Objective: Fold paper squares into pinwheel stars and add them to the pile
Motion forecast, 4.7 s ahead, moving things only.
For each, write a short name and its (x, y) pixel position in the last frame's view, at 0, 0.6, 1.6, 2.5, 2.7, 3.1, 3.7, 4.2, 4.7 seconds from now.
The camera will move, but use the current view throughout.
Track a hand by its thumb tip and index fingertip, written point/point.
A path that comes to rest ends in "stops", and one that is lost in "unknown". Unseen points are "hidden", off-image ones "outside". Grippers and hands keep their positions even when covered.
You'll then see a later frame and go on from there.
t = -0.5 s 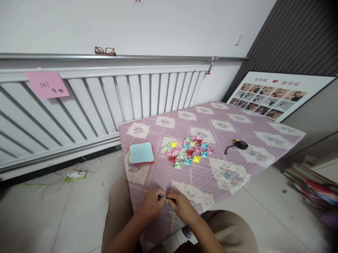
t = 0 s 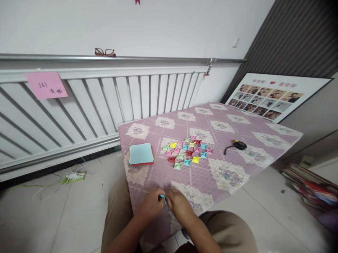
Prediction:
light blue folded paper star: (164, 198) (166, 197) (167, 205) (168, 203) (168, 202) (168, 205) stops
left hand: (161, 200)/(165, 197) (162, 206)/(170, 198) (161, 208)/(164, 211) (164, 204)/(164, 207) (165, 207)/(164, 210) (164, 208)/(163, 212) (165, 207)/(165, 214) (165, 209)/(164, 216) (163, 207)/(165, 209)
right hand: (168, 198)/(165, 199) (171, 197)/(168, 197) (172, 214)/(164, 210) (169, 202)/(169, 209) (168, 202)/(171, 208) (169, 200)/(169, 206) (170, 198)/(172, 209) (172, 197)/(174, 209) (168, 202)/(170, 211)

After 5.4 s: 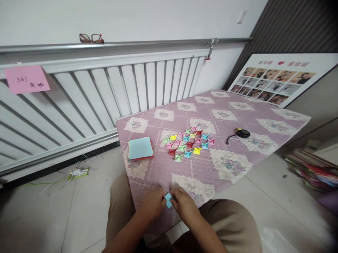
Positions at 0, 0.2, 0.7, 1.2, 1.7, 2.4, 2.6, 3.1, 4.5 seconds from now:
left hand: (164, 200)/(165, 199) (164, 200)/(165, 198) (164, 197)/(165, 197) (163, 197)/(166, 197) (164, 197)/(165, 198) (165, 198)/(164, 200) (165, 199)/(164, 201) (164, 202)/(163, 204) (165, 212)/(168, 202)
right hand: (174, 201)/(170, 199) (174, 200)/(169, 198) (172, 197)/(168, 196) (171, 197)/(168, 198) (172, 198)/(169, 200) (172, 197)/(171, 203) (171, 198)/(171, 204) (171, 202)/(171, 205) (176, 209)/(170, 201)

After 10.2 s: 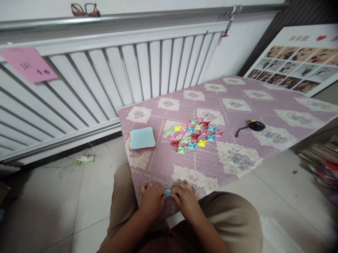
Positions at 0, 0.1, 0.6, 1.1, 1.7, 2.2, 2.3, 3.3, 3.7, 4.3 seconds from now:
left hand: (163, 195)/(163, 198) (163, 194)/(163, 198) (163, 192)/(163, 195) (164, 191)/(163, 195) (163, 191)/(163, 192) (166, 198)/(168, 197) (166, 198)/(168, 197) (161, 204)/(167, 196) (164, 208)/(167, 196) (159, 200)/(165, 197)
right hand: (173, 193)/(171, 195) (173, 192)/(171, 195) (171, 191)/(173, 195) (171, 190)/(173, 195) (172, 191)/(173, 193) (175, 191)/(173, 193) (176, 192)/(172, 192) (172, 208)/(168, 196) (172, 210)/(168, 198) (173, 193)/(170, 192)

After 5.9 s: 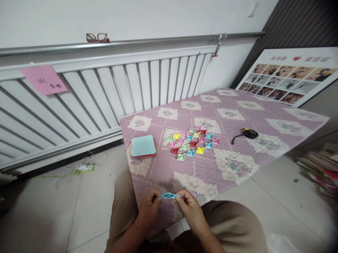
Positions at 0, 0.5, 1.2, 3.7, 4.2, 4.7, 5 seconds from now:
light blue folded paper star: (169, 196) (168, 200) (167, 200) (227, 148) stops
right hand: (176, 195)/(175, 199) (175, 200)/(171, 197) (171, 198)/(166, 194) (230, 146)/(223, 143) (229, 161)/(223, 159) unknown

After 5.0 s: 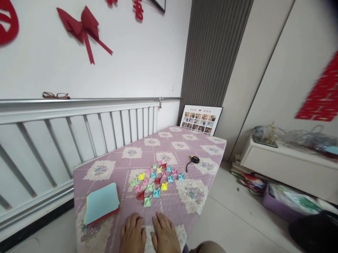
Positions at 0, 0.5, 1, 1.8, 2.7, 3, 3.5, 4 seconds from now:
light blue paper square: (102, 202) (102, 202) (102, 202) (103, 197) (105, 204) (120, 229) (129, 246) outside
left hand: (139, 230)/(143, 220) (138, 240)/(142, 225) outside/(138, 246) (106, 210)/(108, 204) (101, 215)/(102, 215) (116, 251)/(120, 250) outside outside
right hand: (154, 234)/(151, 219) (152, 233)/(151, 216) (152, 230)/(152, 215) (152, 229)/(152, 215) (152, 229)/(152, 216) (153, 229)/(152, 216) (151, 247)/(145, 229) outside

